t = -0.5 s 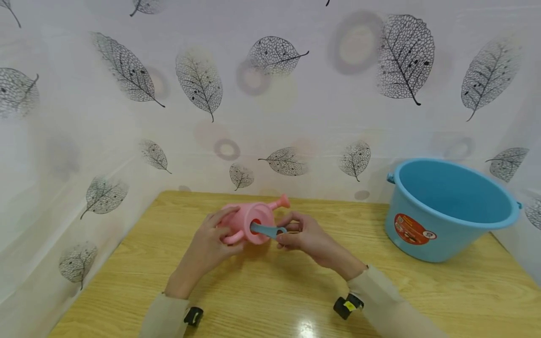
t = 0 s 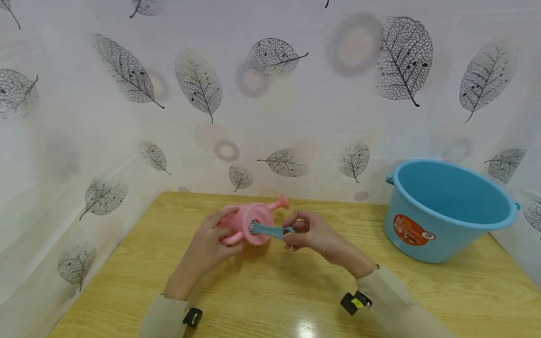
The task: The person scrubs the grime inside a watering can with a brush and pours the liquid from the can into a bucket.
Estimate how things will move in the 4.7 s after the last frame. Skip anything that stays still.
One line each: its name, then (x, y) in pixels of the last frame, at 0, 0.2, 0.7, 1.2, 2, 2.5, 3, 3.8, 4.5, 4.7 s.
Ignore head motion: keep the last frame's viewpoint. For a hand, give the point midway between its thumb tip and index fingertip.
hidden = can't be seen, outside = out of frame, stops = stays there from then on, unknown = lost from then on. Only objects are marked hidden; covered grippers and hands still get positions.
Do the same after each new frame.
right hand: (284, 235) (283, 235) (273, 236) (266, 236) (267, 236) (276, 234) (280, 232) (273, 234) (264, 236) (264, 236)

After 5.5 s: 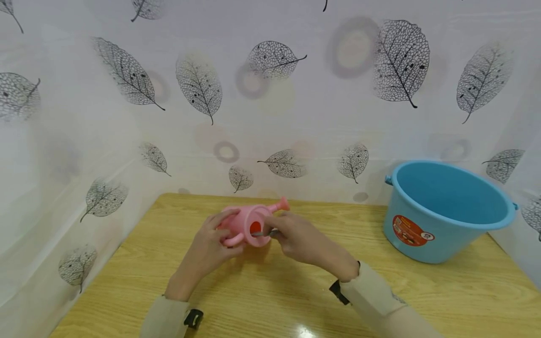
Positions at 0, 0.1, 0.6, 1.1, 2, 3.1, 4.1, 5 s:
blue scrub brush: (258, 234) (258, 234) (260, 231) (264, 230) (267, 230) (273, 229) (277, 229) (280, 228)
right hand: (269, 237) (269, 238) (274, 235) (276, 232) (282, 231) (289, 231) (295, 229) (302, 229)

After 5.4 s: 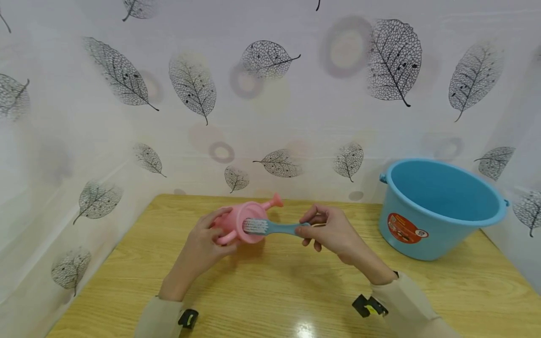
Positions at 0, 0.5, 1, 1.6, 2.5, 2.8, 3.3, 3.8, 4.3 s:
blue scrub brush: (276, 228) (284, 221) (317, 219) (334, 229) (332, 249) stops
left hand: (231, 246) (229, 240) (229, 234) (225, 224) stops
right hand: (299, 229) (309, 225) (335, 227) (348, 238) (341, 263) (338, 264) (339, 265) (343, 262) (370, 240)

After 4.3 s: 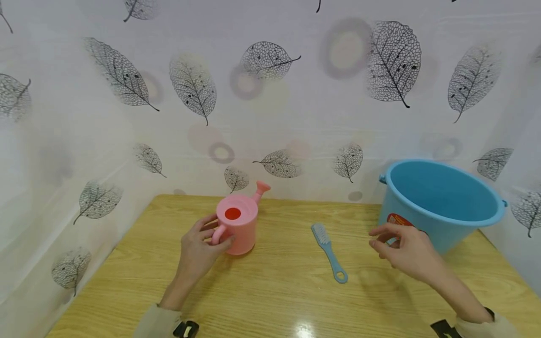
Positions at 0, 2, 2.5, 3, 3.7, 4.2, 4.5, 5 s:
pink watering can: (238, 226) (242, 221) (243, 213) (249, 211) (271, 192) (288, 182) (298, 175) (319, 174)
blue plastic bucket: (438, 208) hidden hidden (406, 226) (389, 227) (381, 226) stops
left hand: (227, 228) (233, 235) (235, 235) (242, 237) (267, 219) (288, 205) (297, 198) (316, 193)

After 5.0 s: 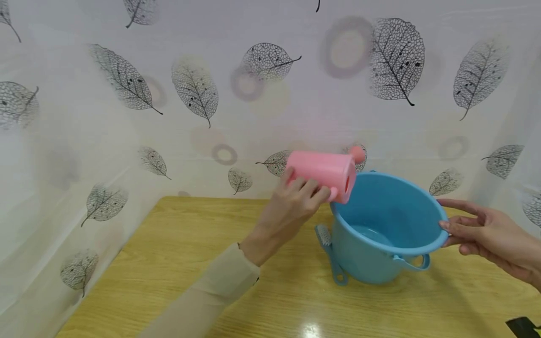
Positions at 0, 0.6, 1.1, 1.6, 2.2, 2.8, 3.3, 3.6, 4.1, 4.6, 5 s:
pink watering can: (321, 175) (347, 177) (351, 178) (356, 175) (381, 177) (394, 181) (394, 180) (393, 180) (394, 181) (383, 184) (371, 183)
left hand: (318, 194) (335, 196) (339, 200) (344, 199) (361, 194) (366, 185) (363, 185) (364, 185) (359, 193) (357, 206) (351, 199)

